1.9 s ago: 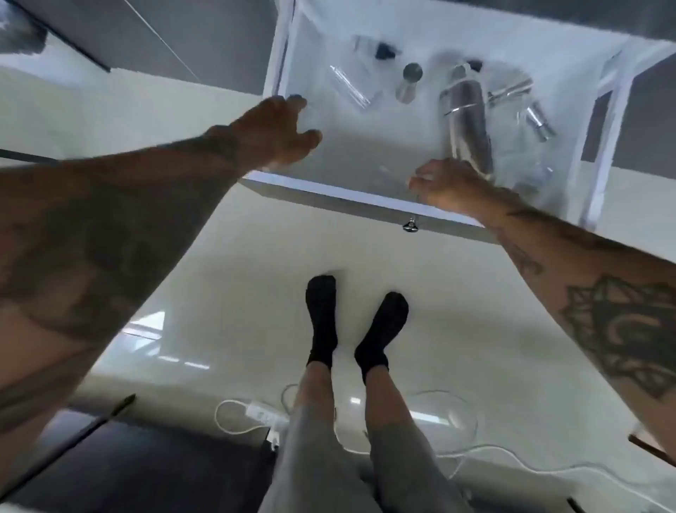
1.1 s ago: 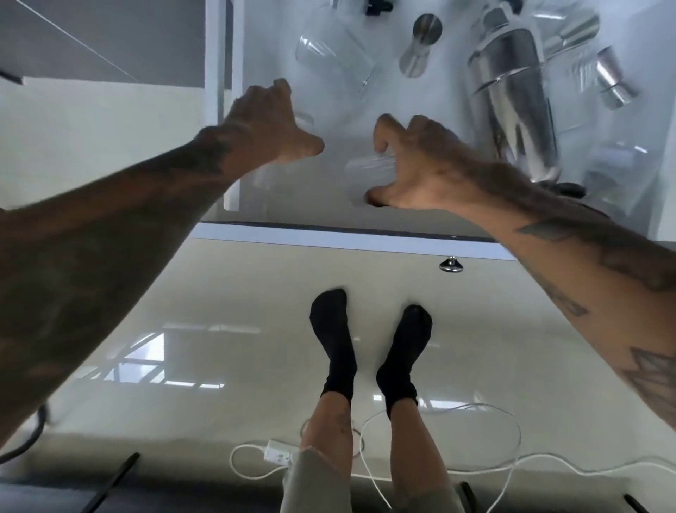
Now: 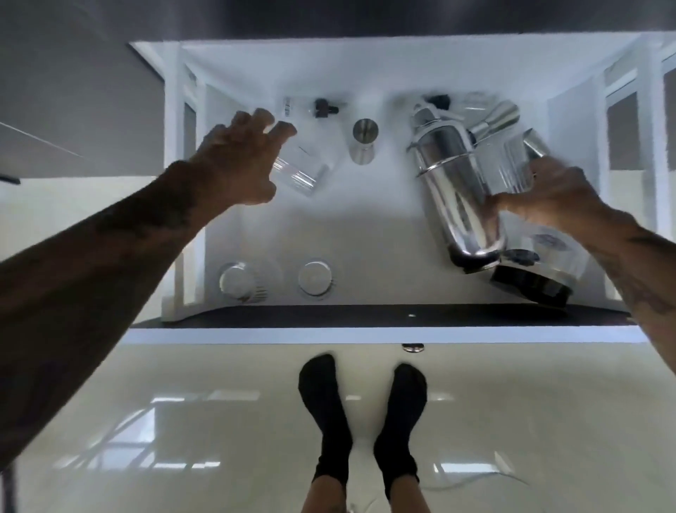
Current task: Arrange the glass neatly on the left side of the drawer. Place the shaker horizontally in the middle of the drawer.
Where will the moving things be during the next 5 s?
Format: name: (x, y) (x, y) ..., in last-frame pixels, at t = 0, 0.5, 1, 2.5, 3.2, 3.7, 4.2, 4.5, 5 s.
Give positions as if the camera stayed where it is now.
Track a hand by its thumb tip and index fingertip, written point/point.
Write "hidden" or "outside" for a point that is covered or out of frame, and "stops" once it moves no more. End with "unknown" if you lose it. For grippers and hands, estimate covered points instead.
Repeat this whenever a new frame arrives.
ribbed clear glass: (316, 277) (316, 277) (316, 277) (316, 277) (289, 280) (303, 282) stops
ribbed clear glass: (299, 167) (266, 169) (243, 200) (244, 215) (236, 220) stops
ribbed clear glass: (507, 164) (553, 137) (317, 215) (302, 222) (293, 222) stops
steel cocktail shaker: (456, 188) (456, 188) (456, 188) (456, 188) (456, 188) (459, 181) (454, 185) (447, 233) (437, 277)
clear jar with black lid: (542, 264) (542, 264) (542, 264) (542, 264) (542, 264) (557, 257) (584, 268) (600, 275) (600, 275)
left hand: (272, 189)/(288, 129) (266, 204)/(263, 141) (268, 229)/(234, 169) (264, 245)/(248, 189) (245, 301)/(255, 205) (512, 216)/(464, 230) (468, 225)/(446, 247) (415, 231)/(453, 171) (439, 269)/(417, 246)
right hand: (479, 208)/(509, 173) (574, 170)/(599, 96) (310, 239)/(300, 195) (284, 232)/(293, 197) (283, 301)/(313, 223) (538, 259)/(605, 221) (475, 246)/(512, 176) (474, 290)/(488, 232) (485, 261)/(484, 228)

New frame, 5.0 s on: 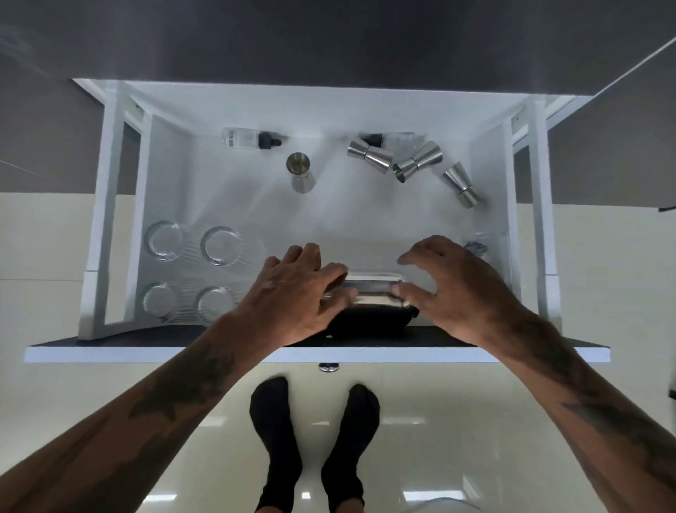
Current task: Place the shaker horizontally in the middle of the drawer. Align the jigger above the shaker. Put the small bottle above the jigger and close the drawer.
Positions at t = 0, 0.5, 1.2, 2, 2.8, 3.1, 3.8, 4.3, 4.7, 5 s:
steel cocktail shaker: (359, 299) (356, 297) (349, 297) (342, 297) stops
clear jar with black lid: (481, 254) (474, 242) (459, 292) (471, 300) stops
steel jigger: (371, 154) (371, 154) (371, 154) (365, 220) (326, 255) stops
steel jigger: (417, 162) (417, 162) (417, 162) (417, 162) (417, 162) (404, 185) (371, 247) (353, 258) stops
steel jigger: (462, 185) (462, 185) (462, 185) (462, 185) (462, 185) (449, 191) (402, 244) (389, 260) stops
small clear dropper bottle: (251, 139) (251, 139) (251, 139) (251, 139) (251, 139) (251, 139) (251, 139) (251, 139) (255, 151) (300, 170)
small clear dropper bottle: (390, 141) (390, 141) (390, 141) (390, 141) (390, 141) (390, 141) (390, 141) (390, 141) (385, 160) (370, 186)
left hand: (353, 292)/(343, 270) (343, 281)/(337, 264) (342, 264)/(332, 249) (318, 231)/(319, 224) (355, 187)/(351, 177) (439, 160)/(440, 141) (368, 264)/(373, 236) (329, 180)/(330, 158) (247, 166)/(245, 141) (306, 191)/(308, 171)
right hand: (398, 285)/(401, 254) (442, 264)/(460, 206) (428, 309)/(433, 265) (360, 223)/(365, 209) (442, 180)/(457, 155) (446, 212)/(462, 177) (385, 242)/(385, 231) (398, 199)/(402, 180) (395, 177)/(396, 148) (370, 205)/(364, 183)

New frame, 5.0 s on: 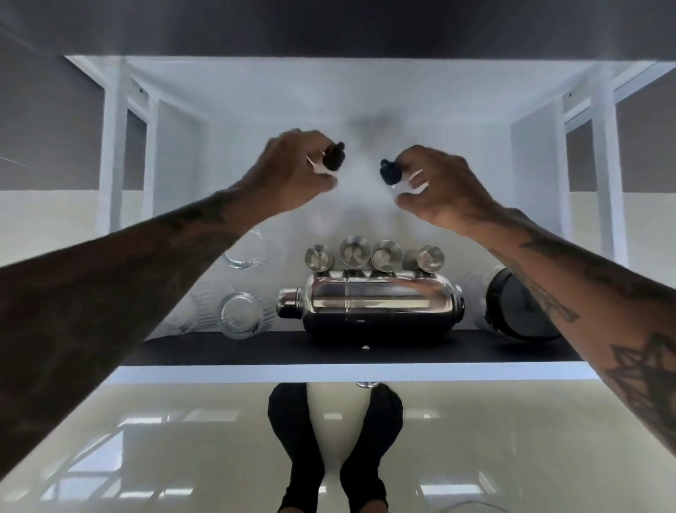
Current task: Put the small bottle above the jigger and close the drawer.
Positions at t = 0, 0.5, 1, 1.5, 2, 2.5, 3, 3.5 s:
small clear dropper bottle: (323, 160) (348, 223) (349, 235) (349, 235) (349, 235) (349, 235) (349, 235) hidden
small clear dropper bottle: (401, 176) (381, 225) (378, 236) (378, 236) (378, 236) (378, 236) (378, 236) hidden
white drawer with dark front: (361, 222) (361, 222) (361, 222) (354, 239) (357, 248) (349, 228) (347, 118) (354, 67)
left hand: (332, 183)/(333, 160) (327, 225)/(358, 207) (326, 232)/(325, 213) (325, 387)/(308, 331) (330, 382)/(303, 321) (319, 392)/(297, 327) (319, 218)/(307, 157) (323, 154)/(309, 82)
right hand: (402, 197)/(395, 172) (398, 224)/(366, 216) (419, 217)/(414, 200) (348, 360)/(357, 309) (348, 358)/(361, 305) (342, 383)/(370, 321) (337, 205)/(360, 140) (361, 144)/(372, 80)

